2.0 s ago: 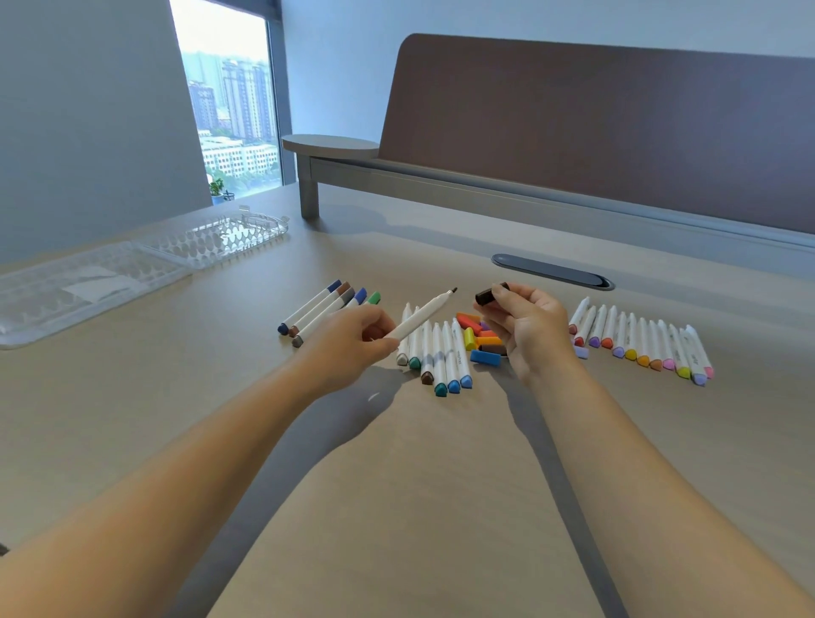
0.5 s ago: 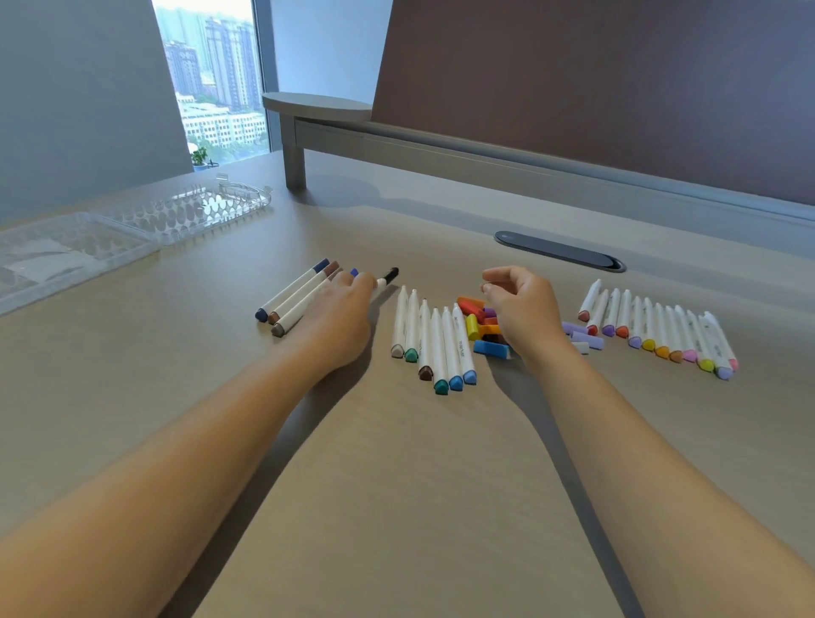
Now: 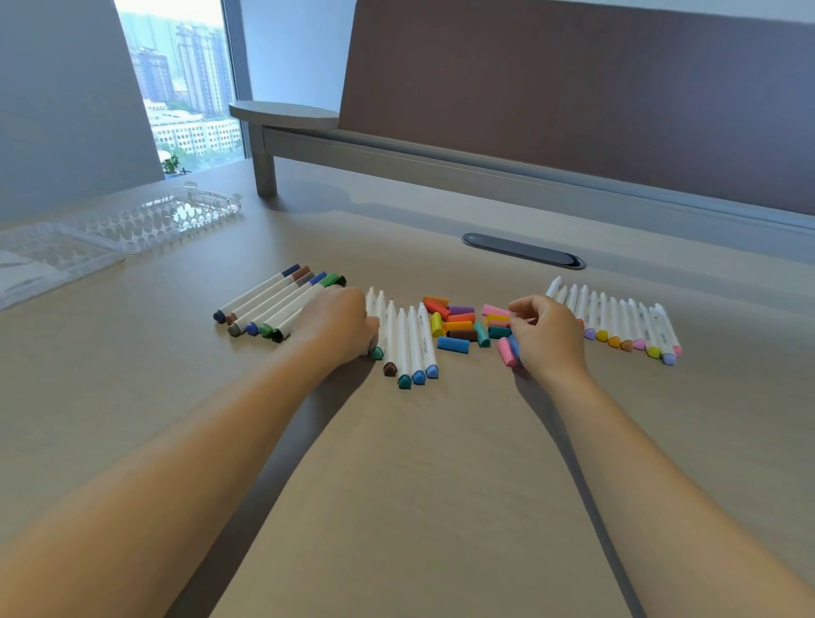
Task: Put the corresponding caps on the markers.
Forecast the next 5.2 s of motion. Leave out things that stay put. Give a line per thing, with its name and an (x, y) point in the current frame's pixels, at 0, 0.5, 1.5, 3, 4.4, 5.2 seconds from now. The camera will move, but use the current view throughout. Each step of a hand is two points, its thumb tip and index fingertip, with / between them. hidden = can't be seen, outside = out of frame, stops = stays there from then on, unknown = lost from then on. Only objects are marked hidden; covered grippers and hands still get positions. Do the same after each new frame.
white marker with beige end: (369, 306) (378, 307) (419, 307) (323, 320) stops
beige cap: hidden hidden (466, 296) (354, 286) stops
white marker with sea-green end: (379, 325) (379, 325) (379, 325) (388, 312) (404, 306) (402, 284)
sea-green cap: (481, 333) (481, 333) (481, 333) (481, 333) (463, 283) (437, 269)
left hand: (368, 309)/(359, 313) (361, 312)/(356, 328) (383, 308)/(395, 298) (383, 310)/(374, 314) (383, 314)/(390, 302) (378, 280)/(381, 280)
right hand: (517, 308)/(511, 301) (522, 326)/(519, 316) (459, 291)/(468, 279) (506, 307)/(503, 300) (472, 273)/(478, 265) (459, 270)/(448, 259)

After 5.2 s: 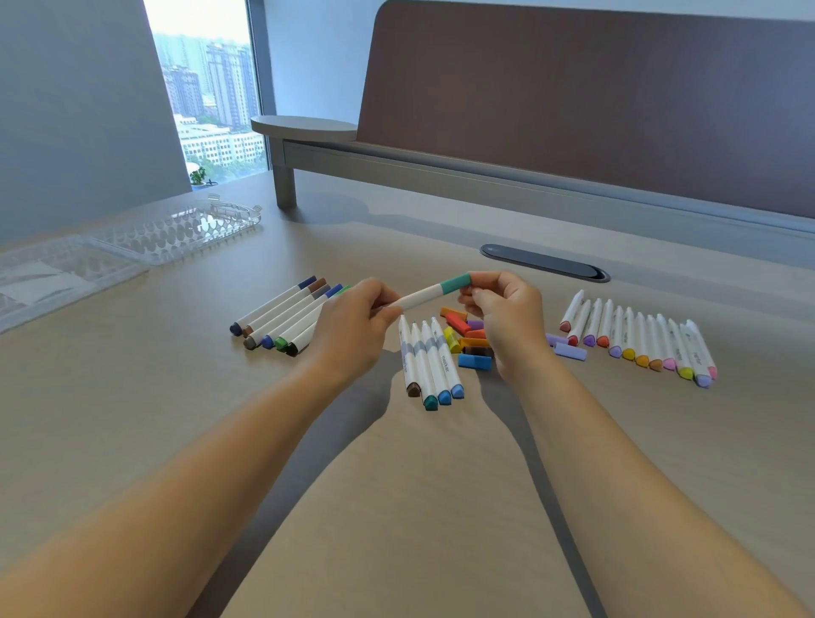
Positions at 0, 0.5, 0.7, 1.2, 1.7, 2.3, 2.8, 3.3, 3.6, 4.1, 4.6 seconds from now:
white marker with sea-green end: (418, 298) (380, 306) (370, 310) (361, 321) (351, 334) stops
sea-green cap: (455, 283) (392, 299) stops
white marker with dark teal end: (423, 368) (423, 368) (423, 368) (423, 368) (423, 368) (434, 362) (436, 300) (442, 315) (439, 320) (432, 306) (393, 310)
dark teal cap: (516, 346) (516, 346) (516, 346) (512, 348) (519, 315) (519, 313) (517, 313) (489, 312) (483, 316) (467, 290) (412, 295)
left hand: (394, 294)/(396, 294) (372, 327)/(377, 294) (363, 329)/(364, 302) (391, 314)/(388, 309) (439, 339)/(415, 334) (445, 353)/(420, 337) (434, 312)/(417, 311) (421, 314)/(418, 301) (420, 314)/(423, 296) (421, 304)/(410, 297) (384, 336)/(396, 298)
right hand: (477, 284)/(466, 273) (523, 304)/(514, 297) (520, 330)/(515, 325) (506, 345)/(516, 341) (516, 306)/(519, 306) (517, 313)/(519, 297) (508, 311)/(514, 296) (484, 310)/(485, 293) (479, 314)/(473, 296) (490, 289)/(484, 271) (519, 299)/(511, 284)

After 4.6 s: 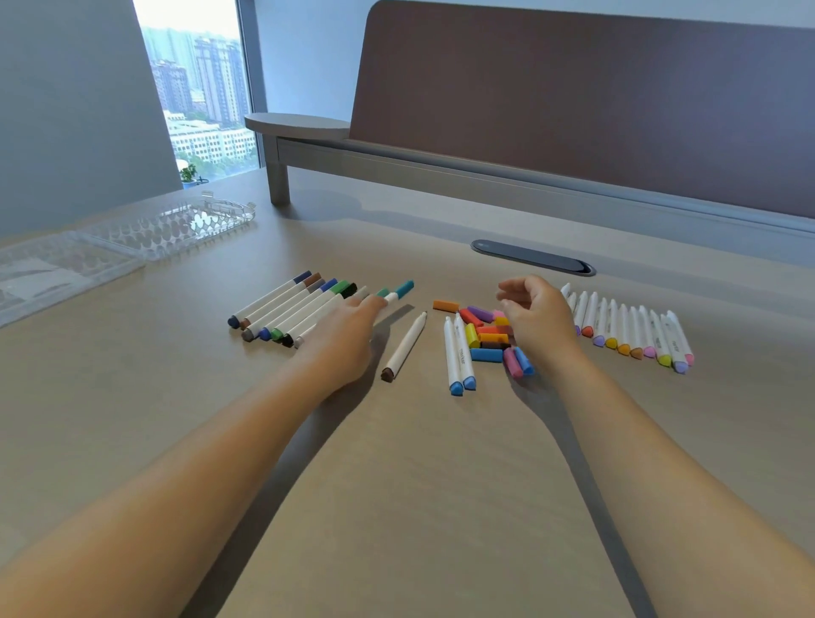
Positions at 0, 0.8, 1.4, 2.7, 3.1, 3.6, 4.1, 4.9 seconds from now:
white marker with dark teal end: (387, 301) (333, 334) stops
dark teal cap: (405, 288) (386, 299) stops
white marker with brown end: (404, 348) (418, 330) (426, 319) (393, 307) (382, 314) hidden hidden hidden
brown cap: hidden (490, 345) (484, 309) (413, 294) (394, 304) hidden hidden hidden
left hand: (379, 327)/(389, 291) (404, 330)/(394, 330) (398, 314)/(394, 312) (383, 317)/(381, 305) (367, 333)/(366, 313) (423, 308)/(426, 287) (442, 299)/(439, 290) (441, 314)/(434, 304)
right hand: (507, 291)/(500, 277) (488, 339)/(487, 335) (474, 310)/(477, 298) (498, 297)/(490, 286) (515, 345)/(517, 333) (530, 321)/(525, 315) (539, 306)/(532, 305) (538, 326)/(532, 323)

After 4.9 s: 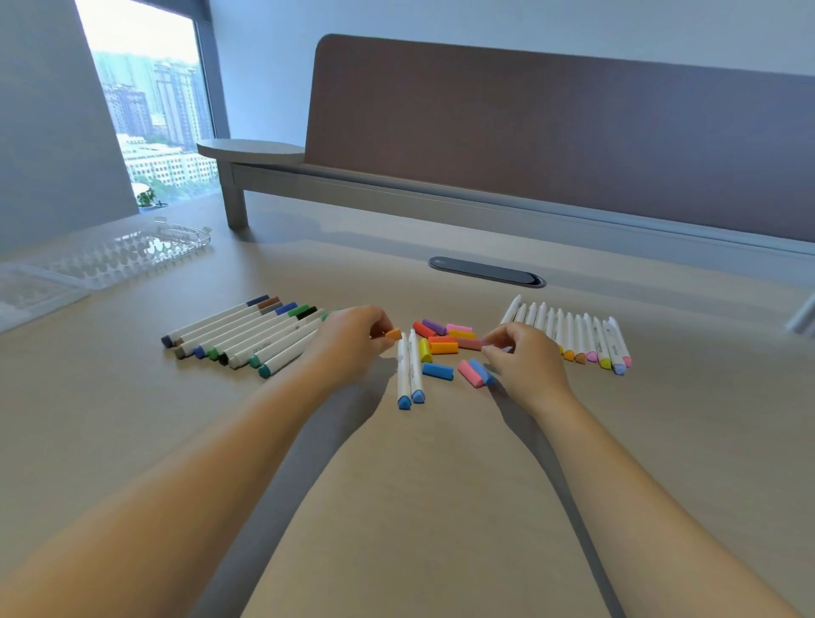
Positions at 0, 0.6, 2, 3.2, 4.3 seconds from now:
ochre cap: (392, 335) (458, 357) stops
white marker with blue end: (404, 372) (404, 372) (372, 354) (387, 339) (422, 329)
blue cap: (438, 371) (438, 371) (438, 371) (470, 318) (454, 312)
light blue cap: (480, 371) (480, 371) (482, 339) (486, 372) (486, 372)
left hand: (394, 331)/(388, 320) (433, 323)/(429, 305) (380, 345)/(380, 341) (380, 336)/(393, 331) (416, 332)/(417, 333)
right hand: (487, 338)/(482, 335) (519, 349)/(511, 347) (486, 334)/(481, 318) (479, 310)/(469, 287) (477, 314)/(462, 305)

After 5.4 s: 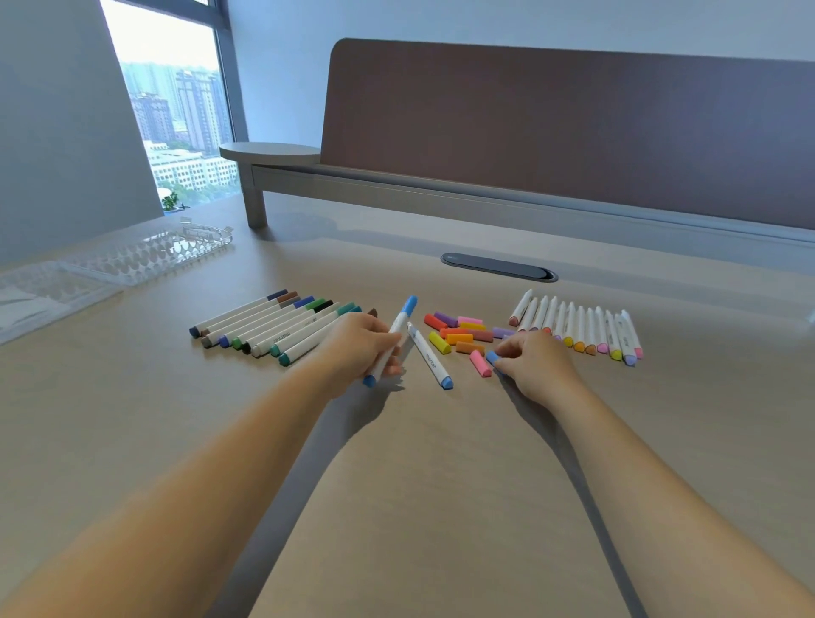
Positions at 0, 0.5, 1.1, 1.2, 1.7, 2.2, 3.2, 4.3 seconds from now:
white marker with blue end: (387, 348) (373, 345) (355, 340) stops
blue cap: (409, 306) (374, 317) stops
white marker with light blue end: (432, 358) (432, 358) (416, 360) (416, 352) (467, 328) (463, 326) (375, 320) hidden
light blue cap: (493, 358) (500, 337) (538, 337) (542, 333) (518, 314) (499, 314) (385, 311) hidden
white marker with dusty pink end: (521, 307) (521, 307) (521, 307) (521, 307) (521, 307) (521, 307) (521, 307) (508, 291)
left hand: (398, 333)/(397, 340) (361, 335)/(357, 317) (425, 344)/(402, 348) (417, 343)/(396, 344) (445, 333)/(441, 324) (451, 327)/(447, 324) (364, 345)/(369, 317) (455, 301)/(457, 297)
right hand: (493, 353)/(486, 353) (501, 337)/(499, 330) (523, 341)/(527, 328) (527, 337)/(533, 316) (527, 307)/(527, 304) (511, 316)/(501, 306) (504, 319)/(501, 310) (509, 300)/(518, 287)

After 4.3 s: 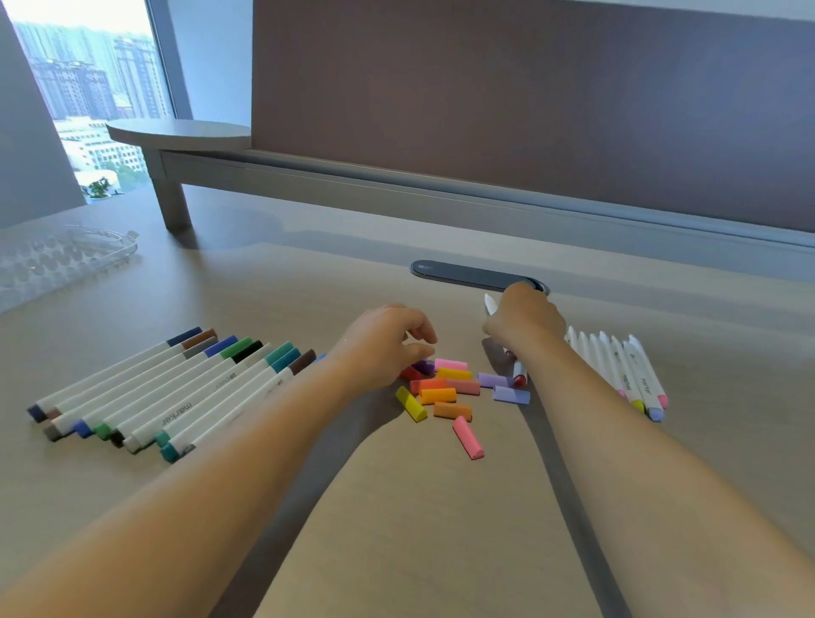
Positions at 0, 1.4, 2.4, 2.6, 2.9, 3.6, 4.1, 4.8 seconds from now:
white marker with dusty pink end: (494, 313) (563, 359) (531, 360) (529, 344) (444, 359) hidden hidden hidden
dusty pink cap: (465, 387) (505, 355) (492, 352) (490, 331) (428, 304) hidden hidden hidden
white marker with red end: (520, 372) (520, 372) (520, 372) (520, 372) (520, 372) (507, 327) (539, 348) (496, 376)
red cap: (411, 375) (411, 375) (411, 375) (411, 375) (411, 375) (411, 375) (415, 372) (419, 350)
left hand: (430, 338)/(432, 330) (501, 354)/(503, 344) (486, 323)/(494, 349) (484, 307)/(492, 316) (426, 273)/(433, 277) (392, 330)/(398, 311) (417, 359)/(422, 340) (409, 329)/(410, 330)
right hand: (496, 328)/(506, 310) (593, 361)/(571, 341) (562, 352)/(546, 354) (556, 342)/(543, 341) (548, 328)/(536, 330) (509, 333)/(519, 311) (525, 340)/(522, 325) (504, 374)/(490, 359)

